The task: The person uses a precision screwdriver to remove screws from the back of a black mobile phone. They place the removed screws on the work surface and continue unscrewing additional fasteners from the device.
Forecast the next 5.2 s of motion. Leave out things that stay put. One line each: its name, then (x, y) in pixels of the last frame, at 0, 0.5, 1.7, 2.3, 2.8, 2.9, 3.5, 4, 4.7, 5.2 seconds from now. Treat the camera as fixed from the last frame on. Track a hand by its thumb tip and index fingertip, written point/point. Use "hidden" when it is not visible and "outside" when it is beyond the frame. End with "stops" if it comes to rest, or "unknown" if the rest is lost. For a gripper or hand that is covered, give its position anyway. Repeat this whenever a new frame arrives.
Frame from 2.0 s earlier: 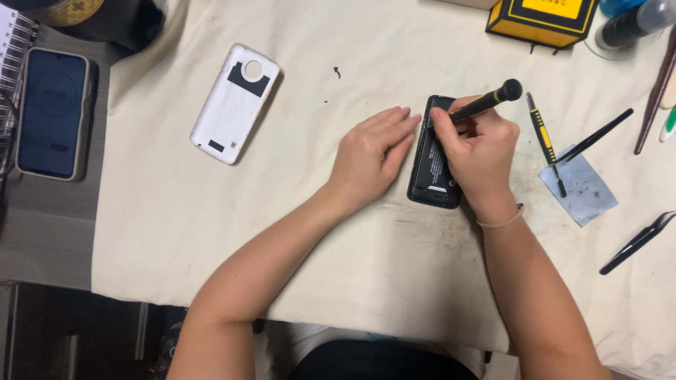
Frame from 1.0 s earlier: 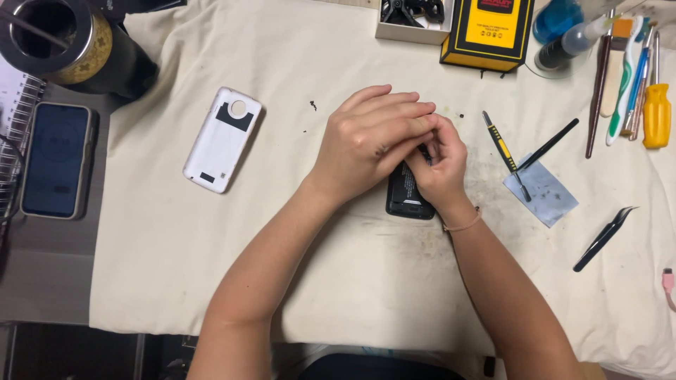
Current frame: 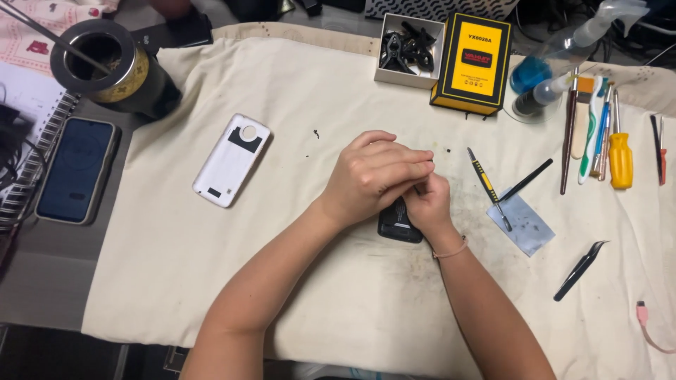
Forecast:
black and yellow precision screwdriver: (419, 181) (418, 182) hidden hidden hidden hidden hidden (423, 152) (417, 156) (434, 154)
left hand: (427, 176)/(431, 170) (419, 166)/(424, 160) (421, 158)/(430, 153) (421, 159)/(431, 156) (411, 153)/(418, 147) (414, 157)/(423, 152) (411, 143)/(412, 140) (372, 152)/(365, 122) (300, 164)/(301, 160) (298, 161)/(304, 155)
right hand: (400, 176)/(401, 166) (400, 171)/(406, 169) (408, 177)/(410, 177) (409, 176)/(413, 179) (409, 171)/(417, 175) (408, 169)/(416, 173) (400, 166)/(405, 161) (391, 163)/(395, 156) (385, 167)/(388, 160) (401, 156)/(401, 151)

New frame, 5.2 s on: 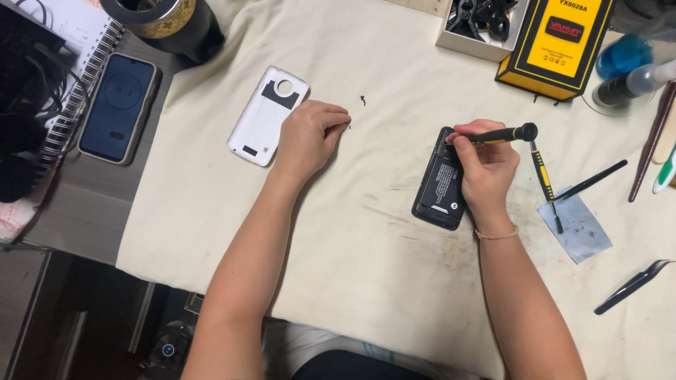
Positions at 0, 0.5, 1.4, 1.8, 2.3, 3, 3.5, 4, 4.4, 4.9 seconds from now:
black and yellow precision screwdriver: (496, 135) (497, 131) (499, 157) (483, 157) (478, 164) (520, 150) (534, 147) (515, 154) (488, 147) (459, 145)
black phone with exposed battery: (444, 179) (444, 179) (444, 179) (444, 179) (444, 179) (448, 179) (452, 165) (452, 163) (453, 161) (473, 161)
tiny screw: (349, 127) hidden hidden (414, 156) (413, 156) (451, 145) (466, 148) (446, 154) hidden hidden
left hand: (342, 125)/(349, 119) (344, 129)/(349, 124) (400, 148)/(403, 151) (410, 154)/(411, 156) (408, 153)/(409, 155) (434, 200)/(416, 151) (411, 180)/(395, 135) (427, 202)/(408, 149) (428, 203)/(402, 156) (417, 162)/(426, 124)
right hand: (457, 133)/(457, 127) (453, 135)/(455, 129) (468, 148)/(464, 140) (453, 154)/(449, 150) (441, 155)/(447, 153) (499, 137)/(487, 142) (503, 134)/(498, 141) (480, 143)/(479, 149) (445, 148)/(446, 155) (427, 150)/(435, 154)

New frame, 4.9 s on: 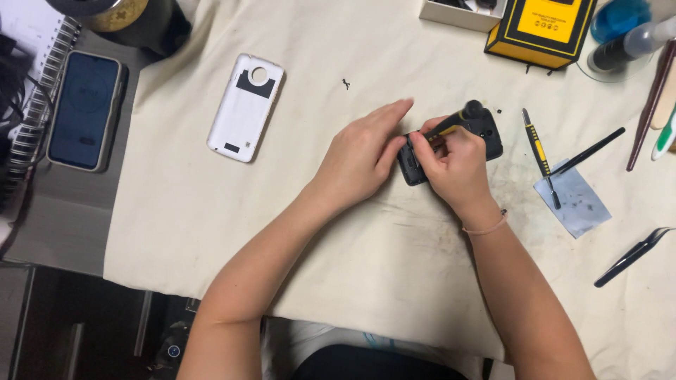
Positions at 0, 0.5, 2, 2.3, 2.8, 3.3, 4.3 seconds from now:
black and yellow precision screwdriver: (450, 122) hidden (445, 156) stops
left hand: (407, 144)/(414, 102) (450, 128)/(463, 114) (460, 134)/(459, 129) (454, 134)/(455, 126) (448, 138)/(451, 130) (449, 138)/(449, 131) (449, 141)/(446, 136)
right hand: (417, 130)/(425, 134) (430, 141)/(428, 145) (419, 149)/(425, 141) (409, 141)/(422, 130) (415, 146)/(418, 140) stops

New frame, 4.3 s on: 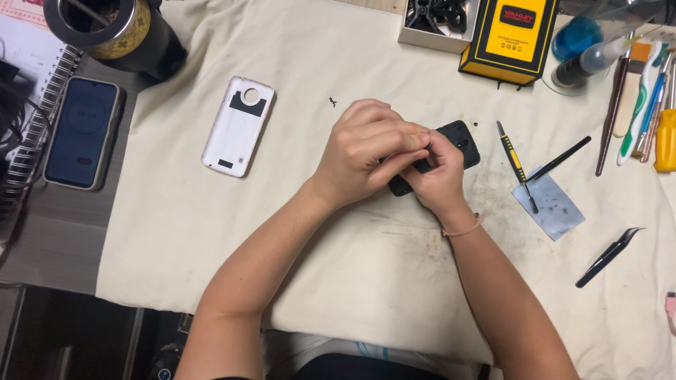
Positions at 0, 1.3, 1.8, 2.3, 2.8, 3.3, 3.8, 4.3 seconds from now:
black and yellow precision screwdriver: (421, 165) (422, 166) (417, 152) (412, 136) (415, 134) (415, 127) (376, 104) (375, 106)
left hand: (426, 151)/(423, 147) (429, 156)/(423, 152) (418, 141)/(413, 138) (414, 138)/(412, 136) (410, 137)/(408, 112) (332, 129)/(320, 111) stops
right hand: (397, 159)/(407, 145) (398, 157)/(406, 154) (399, 155)/(399, 151) (393, 156)/(391, 152) (387, 153)/(400, 146) (377, 126)/(389, 127) (348, 103)/(347, 98) (347, 106)/(346, 100)

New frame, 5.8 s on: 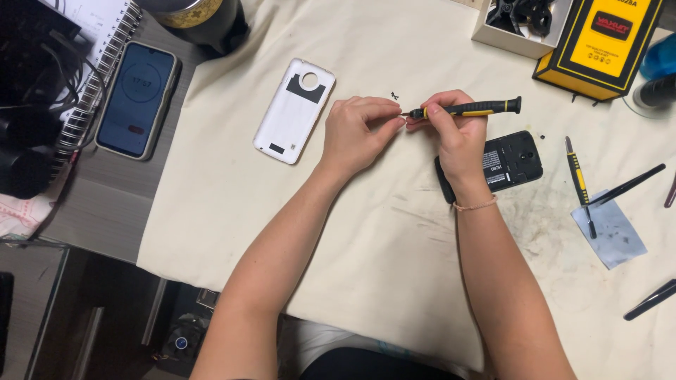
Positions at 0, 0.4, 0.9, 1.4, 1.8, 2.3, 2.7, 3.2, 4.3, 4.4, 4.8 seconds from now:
black and yellow precision screwdriver: (463, 109) (461, 109) (461, 108) (462, 106) (460, 104) (513, 106) (503, 131) (473, 133) (457, 138) (458, 148) (464, 154)
tiny screw: (401, 114) (400, 114) (401, 116) (403, 121) (402, 120) (440, 128) hidden hidden hidden hidden hidden
left hand: (399, 121)/(402, 112) (395, 117)/(399, 113) (397, 119)/(401, 115) (398, 123)/(400, 122) (398, 122)/(398, 121) (414, 144)/(411, 116) (446, 193)/(430, 127) (440, 169)/(440, 107) (462, 141)/(473, 123) (464, 132)/(473, 118) (476, 136)/(484, 127)
right hand: (431, 103)/(425, 107) (430, 103)/(424, 108) (429, 103)/(424, 108) (425, 105)/(423, 110) (418, 105)/(422, 108) (472, 106)/(472, 113) (467, 132)/(465, 142) (443, 142)/(448, 147) (435, 150)/(437, 139) (439, 148)/(438, 141) (441, 152)/(442, 148)

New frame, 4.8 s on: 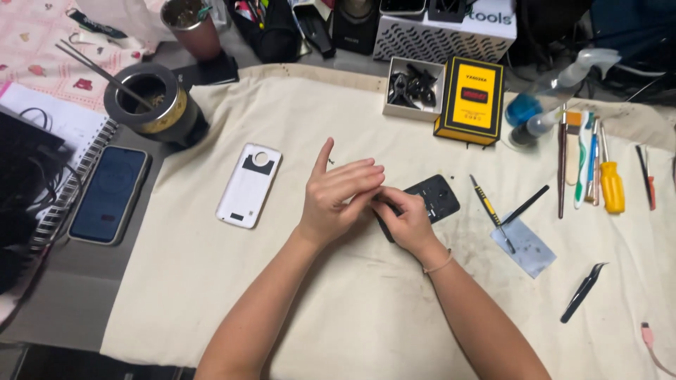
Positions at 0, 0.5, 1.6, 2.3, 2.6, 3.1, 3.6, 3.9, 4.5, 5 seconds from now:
black and yellow precision screwdriver: (385, 200) (393, 205) hidden hidden (392, 202) (392, 203) (392, 204) (392, 205) (393, 173) (367, 166)
left hand: (382, 185)/(384, 178) (395, 195)/(399, 189) (400, 197)/(406, 190) (393, 192)/(398, 185) (387, 186)/(391, 180) (410, 204)/(417, 201) (394, 188)/(399, 182) (388, 181)/(391, 175) (335, 177)/(325, 158) (332, 179)/(323, 160)
right hand: (372, 201)/(372, 198) (377, 200)/(381, 196) (374, 202)/(375, 189) (372, 205)/(375, 196) (372, 202)/(376, 192) (386, 201)/(392, 203) (384, 203)/(381, 206) (377, 196)/(379, 197) (369, 174)/(371, 171) (346, 165)/(344, 160)

